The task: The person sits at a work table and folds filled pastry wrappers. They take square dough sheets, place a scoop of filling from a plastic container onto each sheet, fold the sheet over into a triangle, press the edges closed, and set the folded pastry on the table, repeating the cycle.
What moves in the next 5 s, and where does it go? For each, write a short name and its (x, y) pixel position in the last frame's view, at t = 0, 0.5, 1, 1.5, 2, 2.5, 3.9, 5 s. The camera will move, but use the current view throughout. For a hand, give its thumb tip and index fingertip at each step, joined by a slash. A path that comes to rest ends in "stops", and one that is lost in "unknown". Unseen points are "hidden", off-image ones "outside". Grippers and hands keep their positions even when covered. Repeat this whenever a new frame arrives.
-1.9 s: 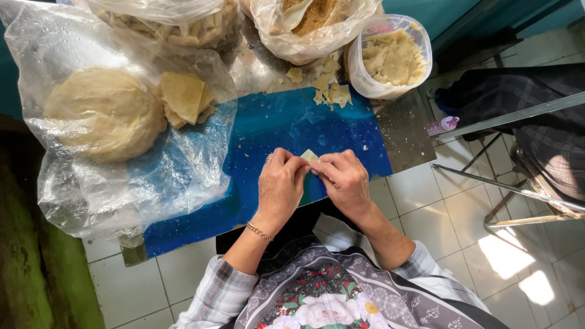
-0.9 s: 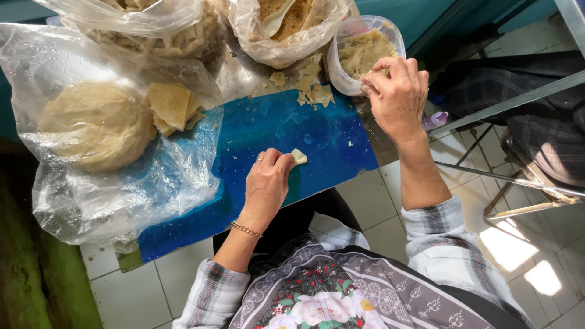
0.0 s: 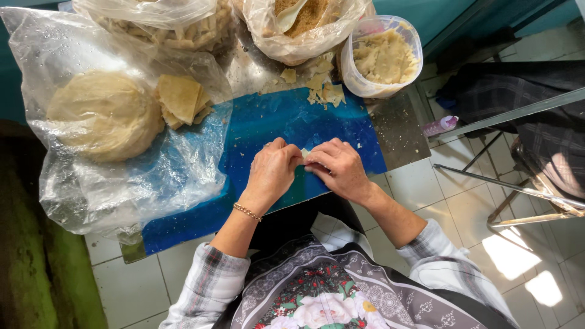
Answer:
stack of square dough sheets: (180, 97) (180, 97) (180, 97) (184, 85) (193, 64) (270, 129) (262, 154) (262, 169)
square dough sheet: hidden hidden hidden hidden hidden hidden (294, 87) (280, 114)
left hand: (299, 160)/(297, 158) (292, 163)/(294, 146) (290, 168)/(292, 159) (287, 155)/(290, 148) (263, 139)/(266, 126) (256, 132)/(269, 120) (248, 162)/(262, 152) (259, 174)/(260, 160)
right hand: (309, 167)/(311, 158) (305, 166)/(303, 147) (157, 30)/(168, 18) (203, 96)/(190, 71) (208, 60)/(199, 49) (283, 148)/(280, 128) (305, 104)/(299, 95) (318, 118)/(315, 112)

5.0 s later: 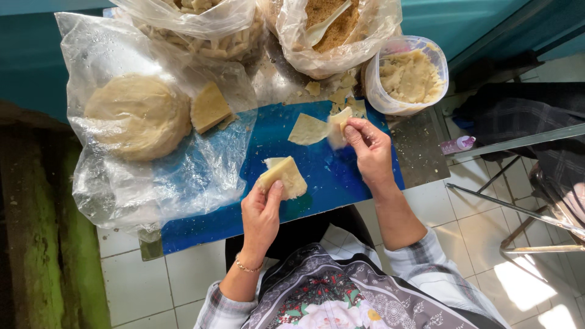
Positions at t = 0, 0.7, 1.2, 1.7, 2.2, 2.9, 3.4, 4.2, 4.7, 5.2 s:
stack of square dough sheets: (283, 178) (292, 166) (292, 181) (284, 184) (282, 182) (286, 176) (288, 177) (278, 185) (295, 181) (297, 182)
square dough sheet: (339, 126) (314, 140) stops
square dough sheet: hidden hidden hidden hidden (345, 129) (322, 154) (322, 154) hidden hidden hidden
left hand: (279, 183)/(282, 169) (277, 177)/(297, 169) (287, 184)/(290, 173) (278, 188)/(282, 176) (276, 186)/(280, 172) (264, 181)/(283, 170) (289, 192)/(293, 175) (272, 193)/(273, 179) (281, 186)/(291, 173) (300, 196)/(302, 178)
right hand: (342, 132)/(339, 126) (300, 184)/(303, 169) (333, 151)/(330, 148) (322, 171)/(319, 161) (347, 138)/(345, 131) (304, 182)/(307, 169) (300, 191)/(299, 181) (338, 168)/(336, 161) (309, 197)/(313, 182) (311, 194)/(308, 187)

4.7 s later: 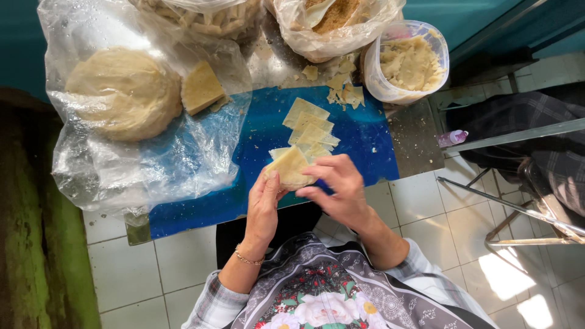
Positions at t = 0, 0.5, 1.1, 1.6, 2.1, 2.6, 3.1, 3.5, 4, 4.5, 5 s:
stack of square dough sheets: (291, 168) (293, 170) (286, 175) (274, 166) (285, 169) (194, 84) (197, 88) stops
white plastic spoon: (317, 12) (317, 12) (317, 12) (317, 12) (317, 12) (317, 12) (321, 22) (319, 24) (322, 30) (325, 16) (337, 89)
square dough sheet: hidden hidden (331, 148) (318, 169) (324, 173) stops
left hand: (275, 174)/(286, 160) (294, 184)/(296, 167) (274, 185)/(281, 168) (262, 178)/(268, 160) (276, 171)/(280, 151) (267, 170)/(267, 155) (302, 192)/(302, 177) (302, 195)/(301, 182) (307, 200)/(306, 187) (303, 198)/(303, 186) (294, 187)/(296, 178)
right hand: (304, 185)/(309, 170) (306, 182)/(303, 175) (350, 149)/(344, 145) (327, 187)/(322, 179) (300, 157)/(292, 137) (216, 73)/(225, 60) (332, 4)/(331, 4) (333, 3)/outside (333, 0)/outside (334, 7)/(338, 10) (353, 84)/(352, 82)

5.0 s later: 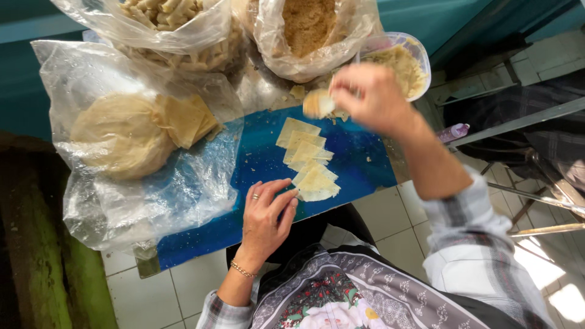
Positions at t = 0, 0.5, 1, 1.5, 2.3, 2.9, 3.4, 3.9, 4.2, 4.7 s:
white plastic spoon: (322, 103) (321, 178) (325, 177) (310, 27) (303, 30) stops
left hand: (294, 201)/(294, 191) (306, 198)/(312, 182) (307, 203)/(310, 187) (296, 199)/(296, 187) (293, 189)/(285, 187) (298, 192)/(295, 183) (299, 188)/(302, 175) (302, 182)/(303, 177) (298, 182)/(303, 173) (294, 173)/(299, 164)
right hand: (338, 94)/(337, 93) (333, 179)/(326, 170) (338, 171)/(336, 166) (323, 9)/(321, 11) (376, 100)/(374, 90) (369, 126)/(356, 121) (342, 164)/(323, 158) (363, 113)/(362, 83) (374, 110)/(376, 84) (364, 94)/(375, 77)

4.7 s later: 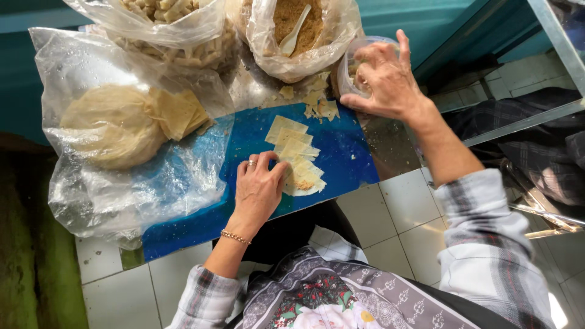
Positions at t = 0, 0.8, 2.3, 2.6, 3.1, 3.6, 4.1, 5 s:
left hand: (281, 176)/(286, 167) (284, 185)/(290, 173) (287, 170)/(282, 149) (288, 172)/(282, 152) (288, 172)/(283, 150) (287, 171)/(281, 149) (286, 167)/(280, 146) (280, 170)/(278, 151)
right hand: (348, 104)/(359, 88) (311, 121)/(281, 116) (359, 110)/(376, 84) (307, 135)/(289, 126) (319, 150)/(295, 140) (330, 165)/(303, 161) (318, 154)/(303, 148) (377, 99)/(380, 94)

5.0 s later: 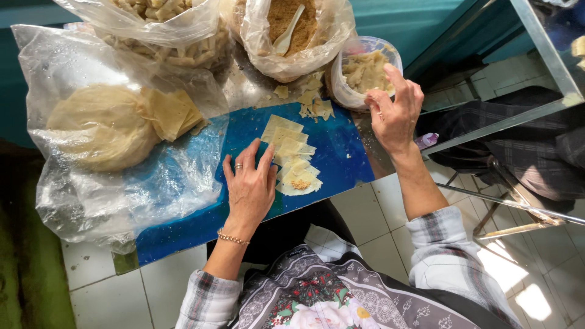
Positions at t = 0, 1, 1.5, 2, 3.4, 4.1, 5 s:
square dough sheet: (300, 181) (301, 183) (295, 180) (294, 191) (299, 196) (301, 197) (293, 190)
left hand: (273, 170)/(271, 151) (293, 202)/(292, 190) (278, 191)/(281, 183) (276, 191)/(279, 182) (297, 212)/(297, 206) (296, 207)/(296, 205) (296, 191)/(292, 192)
right hand: (369, 99)/(371, 94) (306, 197)/(315, 187) (304, 203)/(296, 188) (302, 208)/(295, 201) (302, 207)/(303, 204) (304, 201)/(307, 198) (302, 197)/(299, 186)

